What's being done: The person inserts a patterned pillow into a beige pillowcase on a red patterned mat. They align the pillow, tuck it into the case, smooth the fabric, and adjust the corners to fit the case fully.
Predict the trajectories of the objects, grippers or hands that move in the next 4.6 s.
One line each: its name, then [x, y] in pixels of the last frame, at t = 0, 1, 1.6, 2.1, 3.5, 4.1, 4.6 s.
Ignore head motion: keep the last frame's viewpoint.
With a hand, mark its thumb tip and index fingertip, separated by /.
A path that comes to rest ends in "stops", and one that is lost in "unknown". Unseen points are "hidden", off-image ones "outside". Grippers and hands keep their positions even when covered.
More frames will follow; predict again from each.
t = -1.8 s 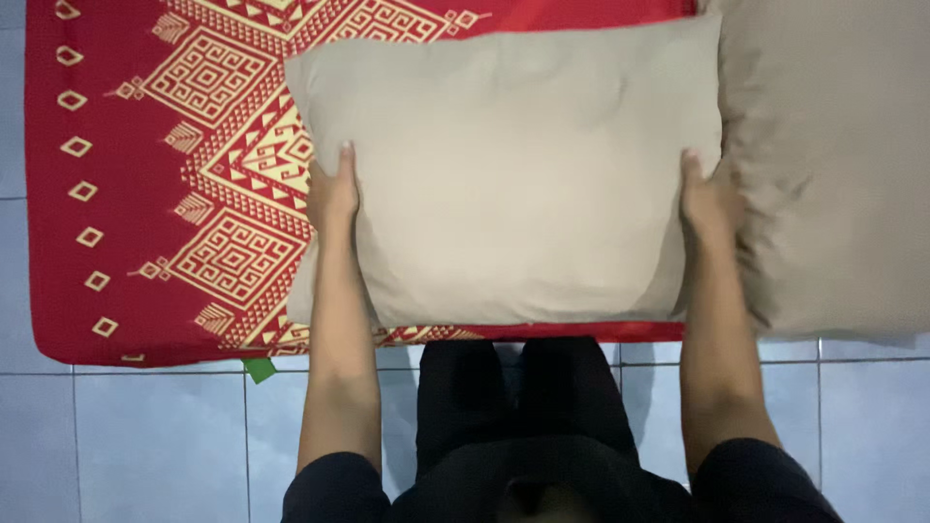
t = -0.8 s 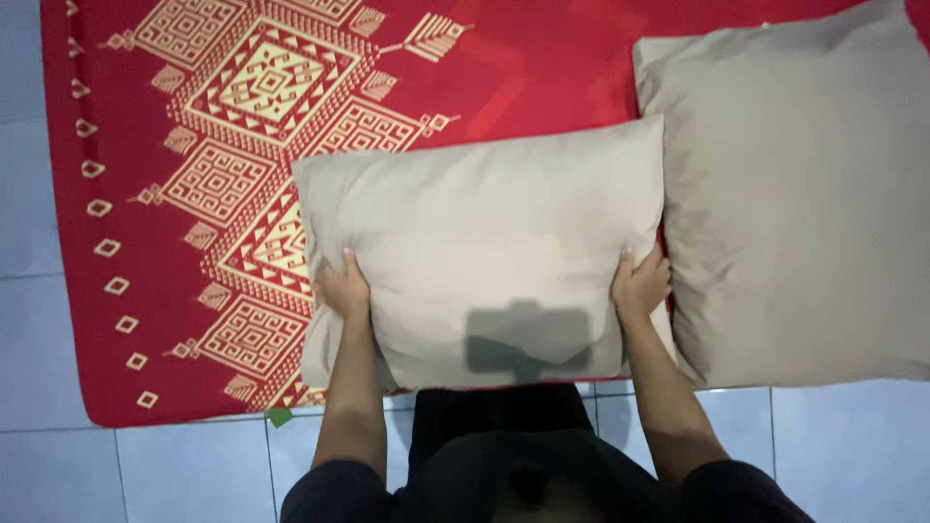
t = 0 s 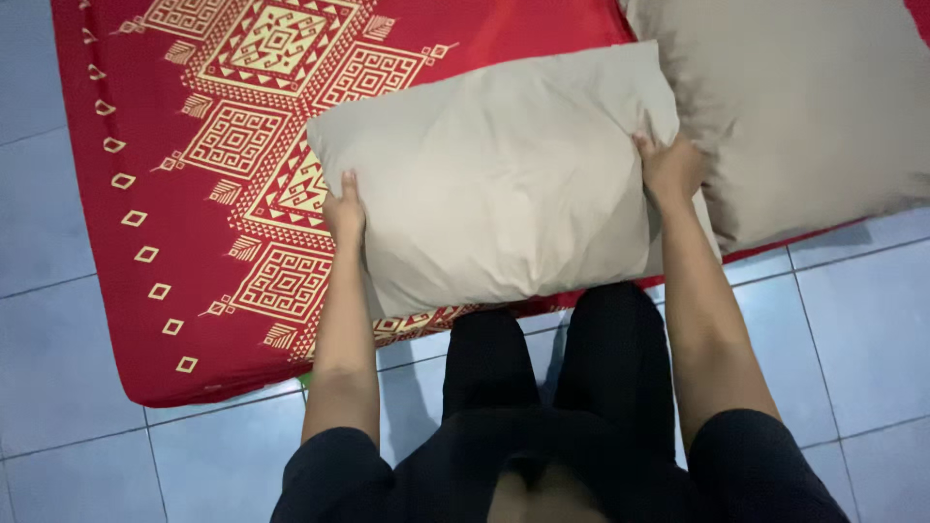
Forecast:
beige pillow: [501, 182] [549, 112] [525, 175] [539, 187] [705, 87] [679, 82] [627, 85]
left hand: [350, 173]/[319, 179] [346, 95]/[347, 101] [353, 82]/[336, 72] [397, 18]/[366, 1] outside outside outside
right hand: [635, 141]/[667, 142] [731, 120]/[737, 122] [677, 239]/[681, 237] [662, 302]/[667, 299] [725, 248]/[739, 249] [711, 248]/[724, 248] [663, 247]/[678, 248]

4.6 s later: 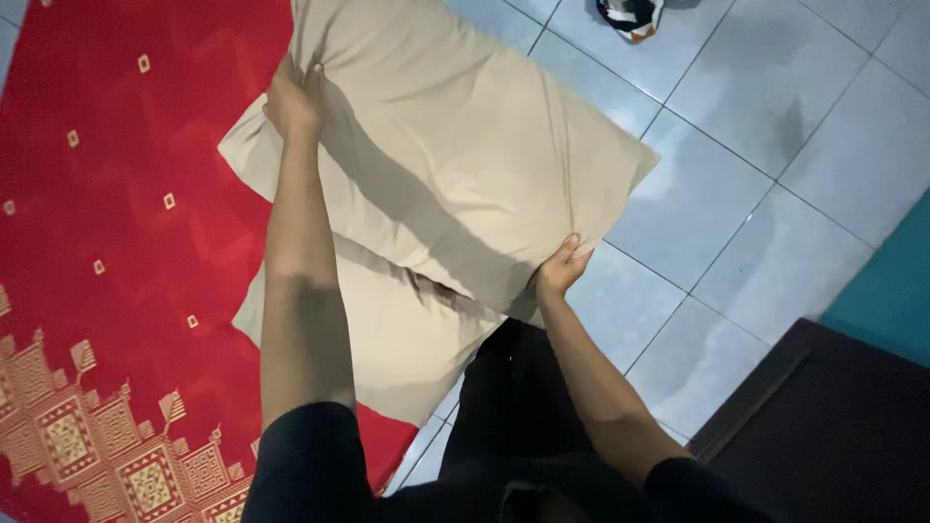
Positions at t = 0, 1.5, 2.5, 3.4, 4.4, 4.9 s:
beige pillow: [443, 145] outside stops
beige pillow: [385, 327] [385, 327] [385, 327] [459, 2] outside outside
left hand: [318, 72]/[299, 66] [388, 147]/[347, 140] [484, 222]/[454, 219] [439, 220]/[460, 238] [450, 200]/[456, 216] [440, 252]/[451, 269]
right hand: [576, 238]/[592, 228] [593, 186]/[617, 155] [570, 192]/[560, 171] [594, 104]/[602, 81] [586, 39]/[593, 29] [579, 43]/[587, 28]

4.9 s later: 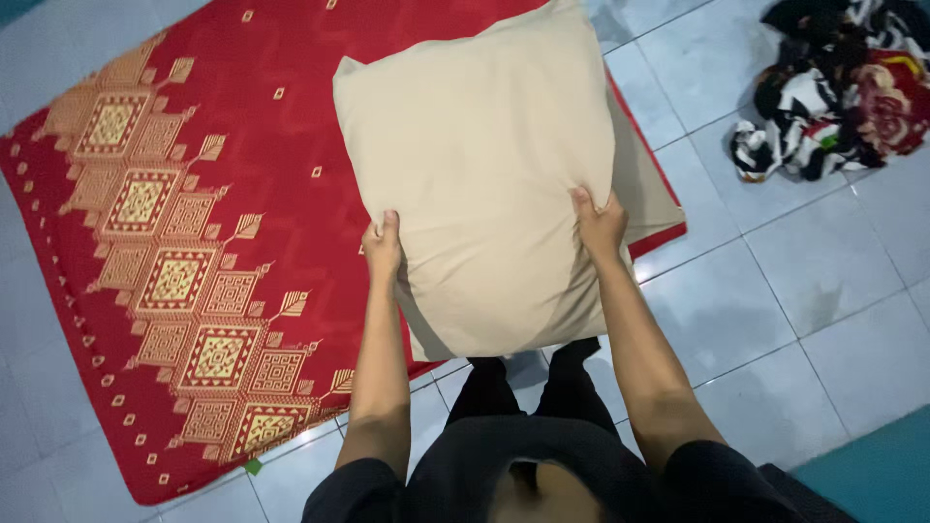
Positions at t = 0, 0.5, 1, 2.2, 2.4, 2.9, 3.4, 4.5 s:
beige pillow: [480, 186] [499, 156] [494, 106] [495, 37] [500, 43] [518, 43] [518, 50] [507, 42]
left hand: [390, 213]/[391, 223] [383, 159]/[392, 165] [387, 95]/[390, 121] [389, 71]/[389, 64] [388, 76]/[381, 80] [394, 69]/[378, 58] [396, 79]/[375, 65] [386, 50]/[372, 10]
right hand: [576, 189]/[593, 181] [618, 146]/[630, 133] [623, 99]/[637, 89] [627, 5]/outside [625, 8]/outside [638, 37]/[651, 22] [629, 51]/[642, 37] [608, 66]/[624, 55]

